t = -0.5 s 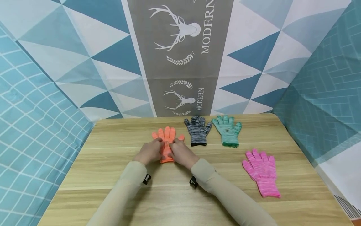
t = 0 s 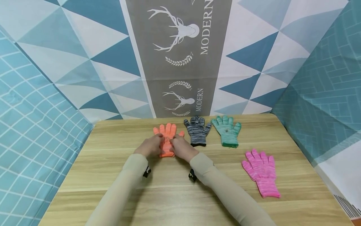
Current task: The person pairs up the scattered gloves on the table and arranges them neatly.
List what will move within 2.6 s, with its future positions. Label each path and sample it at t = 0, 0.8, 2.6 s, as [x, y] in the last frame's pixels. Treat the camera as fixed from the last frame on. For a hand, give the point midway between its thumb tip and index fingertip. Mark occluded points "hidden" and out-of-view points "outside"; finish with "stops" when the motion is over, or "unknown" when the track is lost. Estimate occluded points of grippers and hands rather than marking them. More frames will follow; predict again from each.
left hand: [159, 151] [161, 143] unknown
right hand: [166, 148] [166, 139] unknown

